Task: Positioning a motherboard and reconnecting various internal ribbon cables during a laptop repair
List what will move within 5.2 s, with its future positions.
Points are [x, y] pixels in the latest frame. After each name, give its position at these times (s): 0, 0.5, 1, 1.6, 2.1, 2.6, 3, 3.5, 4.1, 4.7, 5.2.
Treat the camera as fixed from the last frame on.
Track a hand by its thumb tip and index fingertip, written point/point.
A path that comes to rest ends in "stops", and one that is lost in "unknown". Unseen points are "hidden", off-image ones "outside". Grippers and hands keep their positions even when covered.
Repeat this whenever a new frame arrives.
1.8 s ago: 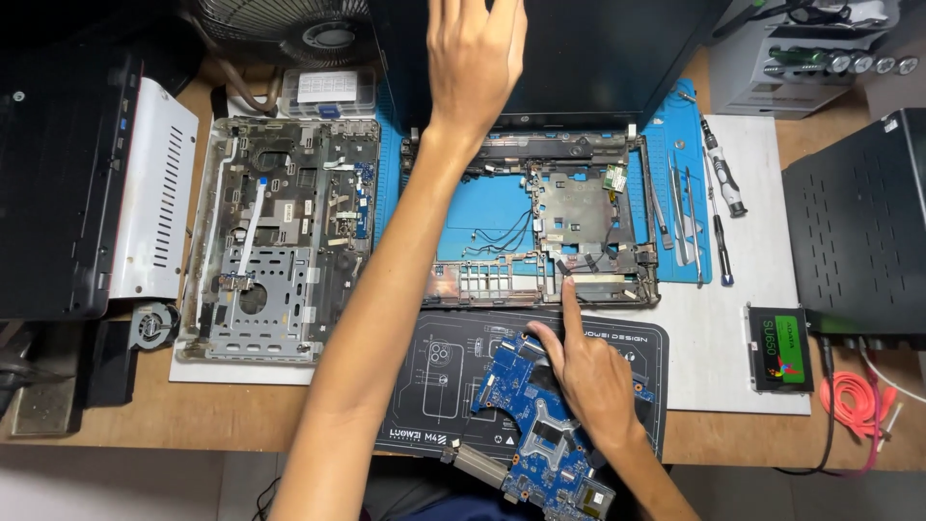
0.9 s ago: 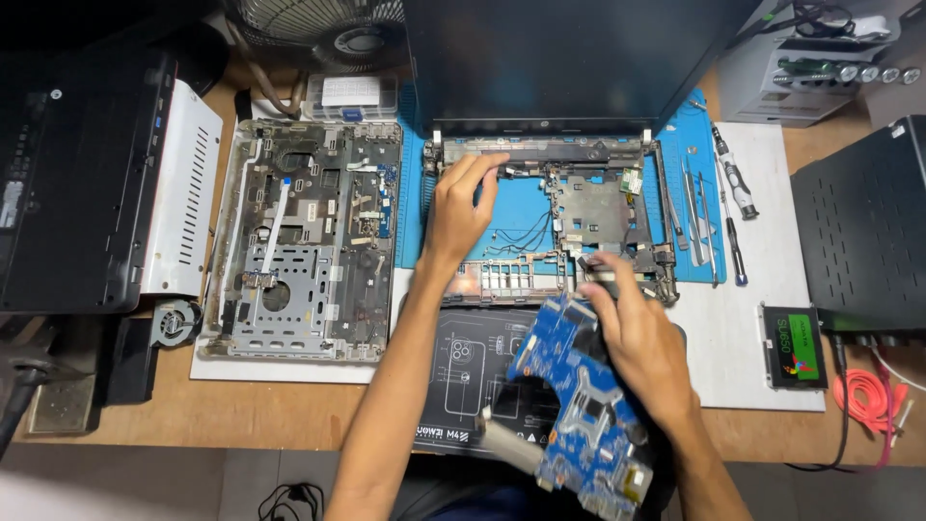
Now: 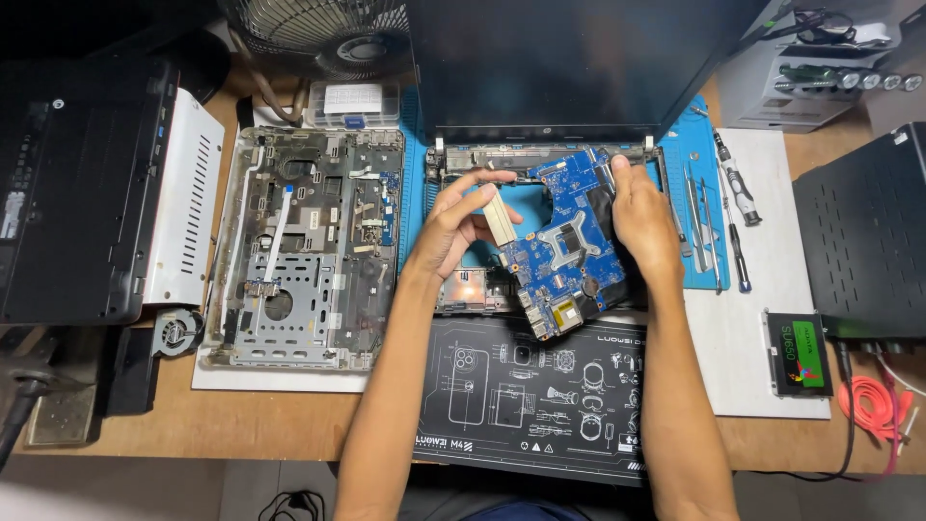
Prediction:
blue laptop motherboard: [564, 243] [545, 231] [553, 230] [542, 241] [553, 267] [561, 280] [556, 279] [555, 274] [546, 246] [534, 233] [514, 238]
black display cable with connector: [509, 181] [509, 181] [509, 181] [509, 181] [512, 172] [505, 171] [516, 165] [516, 163] [503, 150] [502, 143] [491, 143]
left hand: [493, 185]/[513, 173] [471, 167]/[480, 156] [462, 159]/[478, 154] [439, 142]/[452, 138] [500, 186]/[498, 166] [493, 157]/[490, 153] [497, 167]/[514, 159] [512, 179]/[515, 165] [491, 151]/[493, 151] [490, 139]/[491, 140] [482, 136]/[486, 136]
right hand: [620, 155]/[617, 183] [605, 187]/[592, 201] [605, 195]/[596, 195] [601, 200]/[590, 199] [593, 212]/[579, 211] [589, 223]/[571, 220] [588, 226]/[570, 223] [588, 221]/[573, 221] [593, 209]/[582, 215] [586, 208]/[580, 197] [567, 217]/[565, 204]

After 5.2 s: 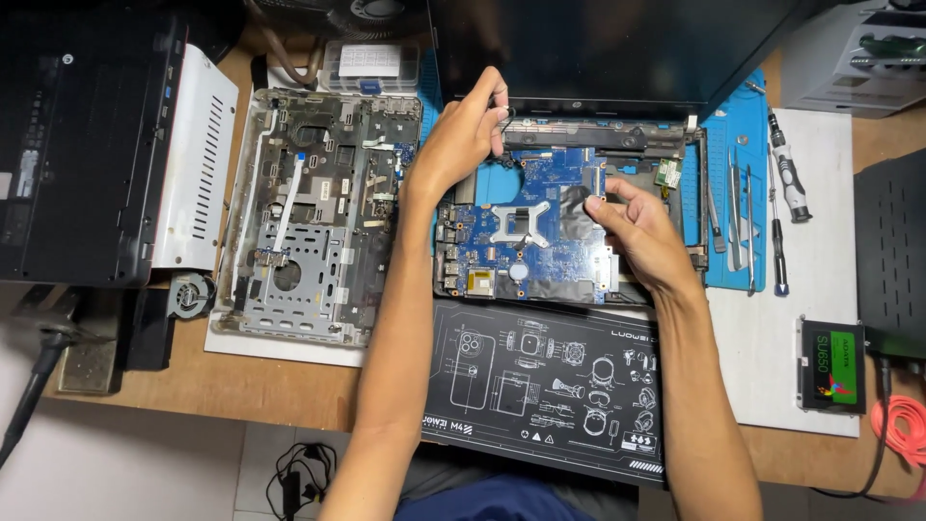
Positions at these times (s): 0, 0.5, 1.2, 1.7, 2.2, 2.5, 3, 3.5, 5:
left hand: [499, 112]/[503, 112] [500, 115]/[504, 115] [506, 117]/[503, 116] [575, 149]/[582, 146] [592, 173]/[587, 172] [589, 179]/[580, 178] [589, 177]/[583, 176] [593, 173]/[587, 175] [587, 178]/[584, 175]
right hand: [586, 205]/[585, 190] [580, 203]/[574, 190] [581, 201]/[582, 188] [594, 193]/[580, 193] [607, 188]/[589, 182] [622, 180]/[606, 172] [611, 209]/[590, 207] [616, 211]/[588, 210] [592, 216]/[593, 210]

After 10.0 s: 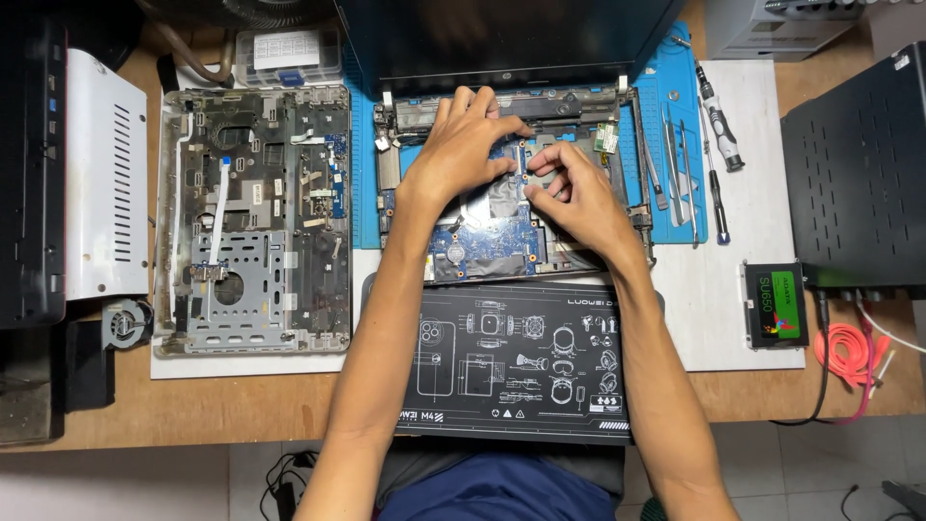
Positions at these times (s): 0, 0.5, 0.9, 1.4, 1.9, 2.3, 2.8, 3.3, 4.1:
black display cable with connector: hidden hidden hidden hidden hidden hidden [450, 114] [405, 133] [406, 137]
left hand: [513, 163]/[527, 133] [515, 165]/[528, 134] [515, 167]/[525, 135] [513, 167]/[520, 137] [503, 155]/[519, 137] [505, 143]/[527, 128] [448, 123]/[458, 106] [399, 148]/[404, 130] [402, 137]/[392, 134]
right hand: [527, 189]/[532, 170] [542, 169]/[532, 167] [544, 169]/[535, 168] [537, 174]/[532, 169] [540, 173]/[533, 168] [544, 170]/[532, 169] [546, 170]/[532, 171] [539, 167]/[529, 167] [536, 169]/[529, 169]

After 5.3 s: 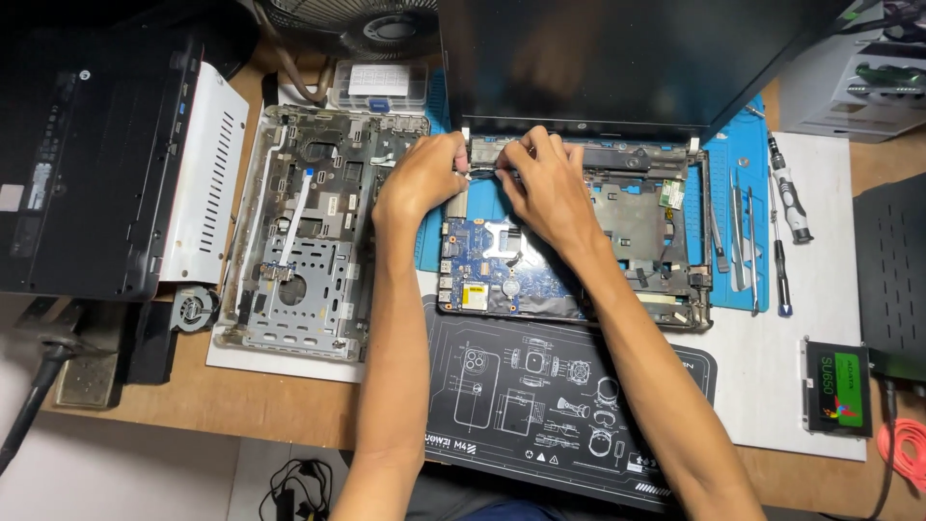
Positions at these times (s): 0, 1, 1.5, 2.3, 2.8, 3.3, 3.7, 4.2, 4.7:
black display cable with connector: [480, 171] [478, 163] [477, 164] [475, 163] [476, 162] [478, 162] [479, 162] [512, 145] [519, 139]
left hand: [462, 184]/[460, 172] [453, 165]/[459, 155] [452, 157]/[457, 158] [456, 157]/[462, 161] [457, 159]/[463, 162] [462, 158]/[464, 163] [463, 153]/[463, 155] [474, 155]/[483, 150] [502, 150]/[501, 147]
right hand: [504, 174]/[507, 166] [515, 167]/[499, 174] [514, 168]/[496, 171] [515, 167]/[495, 173] [515, 164]/[498, 168] [516, 165]/[499, 167] [516, 162]/[501, 163] [553, 127]/[534, 127] [520, 150]/[530, 127]

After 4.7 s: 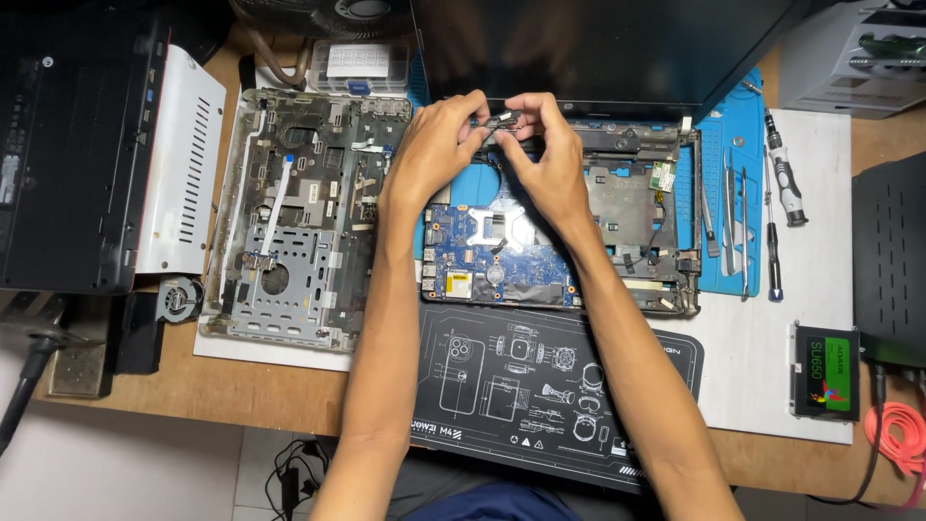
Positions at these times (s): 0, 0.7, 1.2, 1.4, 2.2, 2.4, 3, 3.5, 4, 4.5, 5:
black display cable with connector: [499, 122] [480, 100] [478, 147] [478, 150] [503, 152] [505, 154] [509, 157] stops
left hand: [483, 133]/[481, 130] [467, 111]/[476, 109] [465, 141]/[472, 154] [464, 142]/[471, 159] [476, 149]/[491, 156] [479, 151]/[496, 154] [490, 156]/[512, 155] [494, 160]/[515, 146] [494, 156]/[517, 151] [493, 156]/[513, 154] [496, 157]/[516, 146]
right hand: [498, 133]/[508, 108] [508, 138]/[512, 113] [502, 142]/[500, 131] [505, 144]/[498, 133] [531, 157]/[530, 145] [530, 163]/[532, 153] [529, 158]/[528, 151] [527, 156]/[530, 150] [525, 153]/[532, 146] stops

